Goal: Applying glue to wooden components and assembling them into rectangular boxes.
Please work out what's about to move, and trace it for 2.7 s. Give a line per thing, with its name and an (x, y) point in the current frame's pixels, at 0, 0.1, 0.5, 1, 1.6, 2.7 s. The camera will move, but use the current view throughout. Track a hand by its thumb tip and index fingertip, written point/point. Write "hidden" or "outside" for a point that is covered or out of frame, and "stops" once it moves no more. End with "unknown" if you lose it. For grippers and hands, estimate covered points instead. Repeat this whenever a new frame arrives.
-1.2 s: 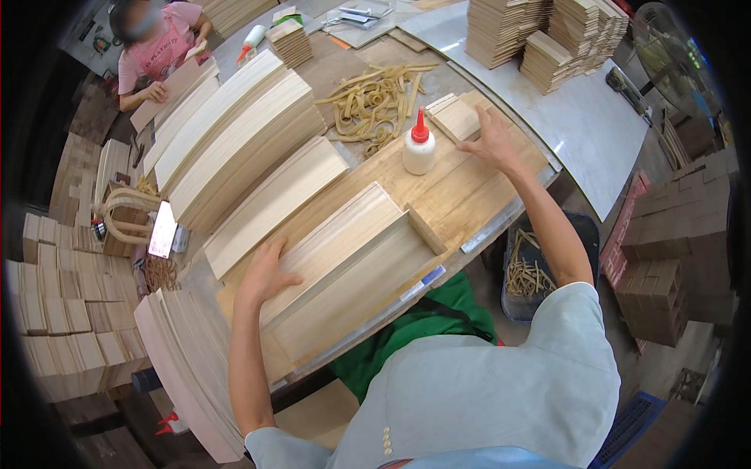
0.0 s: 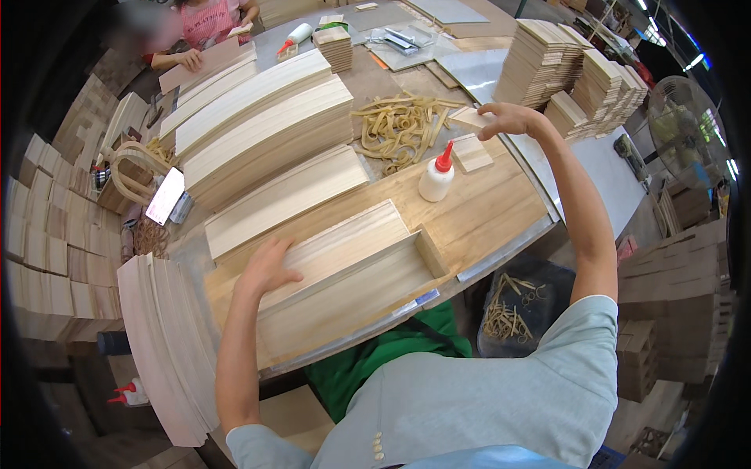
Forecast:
long wooden panel: (331, 252) (331, 252) (331, 252) (320, 251) (274, 182) (350, 307)
small rectangular wooden piece: (471, 118) (470, 122) (475, 157) stops
left hand: (298, 278)/(290, 240) (298, 278)/(289, 241) (301, 281)/(290, 246) (299, 279)/(288, 243) (225, 233)/(220, 211) (302, 376)/(282, 304)
right hand: (484, 141)/(481, 112) (478, 144)/(481, 115) (467, 180)/(486, 154) (482, 174)/(501, 156) (516, 182)/(511, 161) (420, 293)/(372, 240)

